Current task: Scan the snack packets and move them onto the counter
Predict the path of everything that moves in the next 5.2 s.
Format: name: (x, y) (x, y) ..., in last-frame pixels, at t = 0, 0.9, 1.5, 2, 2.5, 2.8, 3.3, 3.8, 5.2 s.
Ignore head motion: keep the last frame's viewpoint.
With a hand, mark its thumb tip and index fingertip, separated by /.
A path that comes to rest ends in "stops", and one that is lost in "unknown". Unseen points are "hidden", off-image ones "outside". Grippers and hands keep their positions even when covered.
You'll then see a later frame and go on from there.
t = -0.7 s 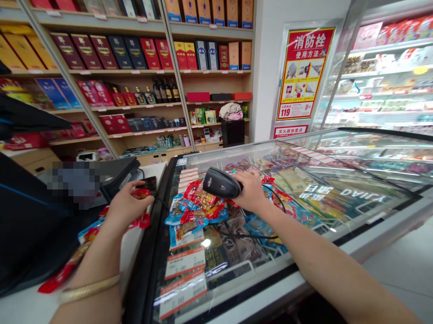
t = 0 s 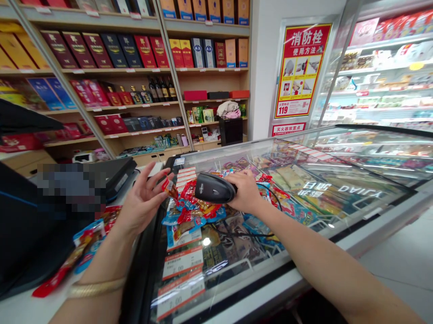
black handheld barcode scanner: (214, 189) (223, 178) (223, 180) (220, 181) (221, 180) (220, 182) (217, 183) (219, 180) (223, 175)
red snack packet with clear window: (66, 268) (66, 268) hidden hidden (163, 173) (174, 174) (175, 175) (177, 174) hidden
blue snack packet with clear window: (91, 243) (91, 243) (91, 243) (91, 243) (91, 243) (91, 243) (91, 243) (91, 243) (94, 220)
left hand: (170, 193)/(155, 161) (200, 204)/(216, 189) (123, 215)/(97, 211) unknown
right hand: (222, 197)/(219, 189) (227, 188)/(226, 179) (227, 189)/(226, 181) (226, 189)/(225, 182) (226, 189)/(225, 181) (224, 191)/(223, 182) (221, 193)/(222, 183) (224, 190)/(223, 181) (227, 184)/(228, 176)

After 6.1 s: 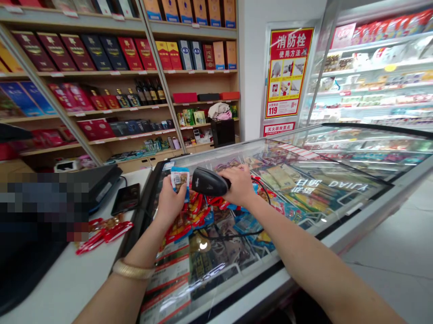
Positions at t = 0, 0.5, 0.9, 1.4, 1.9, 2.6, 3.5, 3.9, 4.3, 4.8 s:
black handheld barcode scanner: (210, 183) (209, 182) (222, 167) (224, 169) (223, 172) (223, 171) (214, 180) (211, 184) (211, 185) (200, 204)
blue snack packet with clear window: (180, 182) (181, 181) (209, 178) hidden hidden hidden hidden hidden hidden hidden
long red snack packet with clear window: (97, 227) (97, 227) (97, 227) (97, 227) (87, 229) (149, 181) (139, 208) (169, 203) (139, 215) (141, 222)
left hand: (185, 184)/(179, 180) (186, 184)/(182, 181) (201, 185)/(201, 173) (149, 190)/(142, 180) (113, 218)/(89, 215) (148, 184)/(151, 173) (161, 185)/(157, 186) (167, 180)/(164, 187) (141, 174)/(148, 191) (112, 190)/(147, 202)
right hand: (217, 190)/(215, 182) (217, 191)/(215, 182) (225, 179)/(226, 171) (227, 177)/(229, 170) (227, 180)/(228, 174) (225, 181)/(227, 174) (218, 189)/(218, 180) (216, 191)/(214, 183) (215, 194)/(213, 184) (205, 213)/(207, 205)

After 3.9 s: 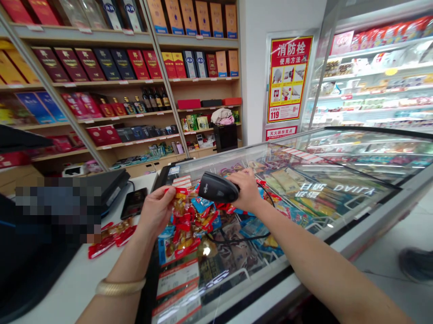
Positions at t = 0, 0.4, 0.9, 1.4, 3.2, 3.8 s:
black handheld barcode scanner: (218, 188) (218, 189) (208, 208) (216, 190) (220, 182) (214, 188)
long red snack packet with clear window: (179, 206) (151, 219) (154, 225) (168, 221) (193, 311) (193, 311)
red snack packet with clear window: (125, 234) (125, 234) (125, 234) (125, 234) (142, 199) (151, 204)
left hand: (177, 185)/(173, 191) (153, 178)/(159, 195) (128, 193)/(158, 206) (158, 187)/(168, 202) (124, 202)/(121, 205) (165, 201)/(163, 200)
right hand: (223, 195)/(221, 187) (222, 198)/(220, 188) (214, 216)/(215, 209) (218, 201)/(219, 192) (225, 191)/(224, 182) (220, 197)/(218, 187)

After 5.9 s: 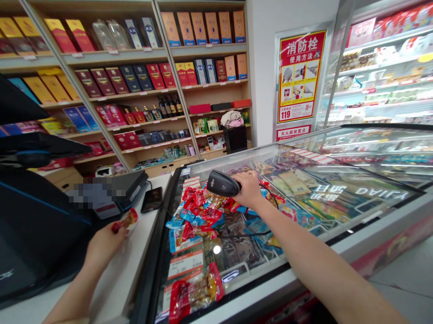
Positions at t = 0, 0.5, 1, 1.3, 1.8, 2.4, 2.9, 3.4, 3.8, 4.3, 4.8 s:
black handheld barcode scanner: (223, 184) (225, 182) (220, 191) (218, 194) (217, 196) (236, 169) (239, 174) (240, 173) (240, 172) (240, 171) (240, 167)
long red snack packet with clear window: (196, 293) (196, 293) (196, 293) (196, 293) (196, 293) (196, 293) (196, 293) (196, 293) (200, 282) (175, 184) (183, 190)
red snack packet with clear window: (126, 221) (171, 181) (165, 195) (171, 194) (177, 195) (197, 190) (205, 192) hidden hidden hidden hidden
left hand: (131, 224)/(128, 223) (166, 186)/(166, 181) (186, 196)/(177, 198) (186, 195)/(178, 197) (185, 192)/(181, 193) (203, 193)/(194, 179) (219, 202)/(204, 187) (202, 208)/(191, 191) (198, 300)/(196, 280) (177, 187)/(172, 183) (187, 194)/(184, 192)
right hand: (227, 192)/(227, 183) (229, 190)/(228, 182) (223, 199)/(222, 189) (223, 202)/(219, 191) (222, 204)/(218, 192) (239, 178)/(240, 172) (245, 182)/(244, 176) (246, 181)/(246, 175) (247, 180)/(246, 173) (246, 180)/(246, 172) (243, 177)/(244, 171)

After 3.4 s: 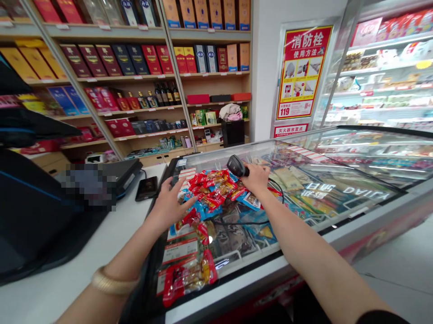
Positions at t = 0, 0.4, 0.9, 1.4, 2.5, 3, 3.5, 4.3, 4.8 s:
black handheld barcode scanner: (237, 167) (237, 166) (237, 165) (238, 160) (213, 184) (217, 179) stops
long red snack packet with clear window: (190, 276) (193, 268) (172, 172) (179, 179) (177, 181) (108, 201) (109, 215) stops
narrow blue snack packet: hidden hidden hidden hidden hidden hidden (133, 180) (169, 182) (171, 173)
left hand: (198, 198)/(187, 182) (191, 285)/(189, 267) (173, 176)/(168, 173) (182, 185)/(179, 183) (184, 186)/(180, 185) (110, 193)/(103, 203) (138, 186)/(131, 180) (169, 187)/(160, 185) (174, 184)/(165, 183)
right hand: (242, 175)/(242, 169) (243, 174)/(242, 167) (242, 173)/(242, 166) (240, 170)/(241, 165) (217, 192)/(216, 183) (220, 189)/(220, 180) (223, 185)/(222, 179) (220, 189)/(221, 179) (220, 188)/(220, 178)

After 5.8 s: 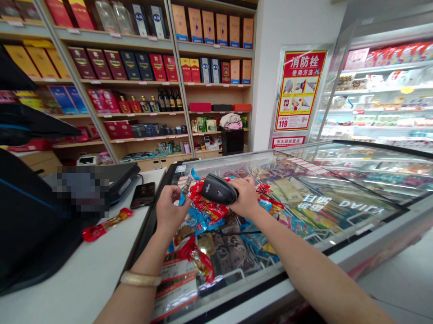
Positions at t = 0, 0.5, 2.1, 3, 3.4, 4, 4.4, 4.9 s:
black handheld barcode scanner: (219, 190) (220, 189) (222, 192) (214, 201) stops
narrow blue snack packet: (188, 186) (184, 185) (97, 221) stops
blue snack packet with clear window: (183, 236) (183, 236) hidden (156, 193) (153, 193) (159, 185) (178, 196) (182, 192)
right hand: (222, 200)/(222, 190) (224, 200)/(223, 190) (226, 200)/(225, 191) (219, 206)/(218, 197) stops

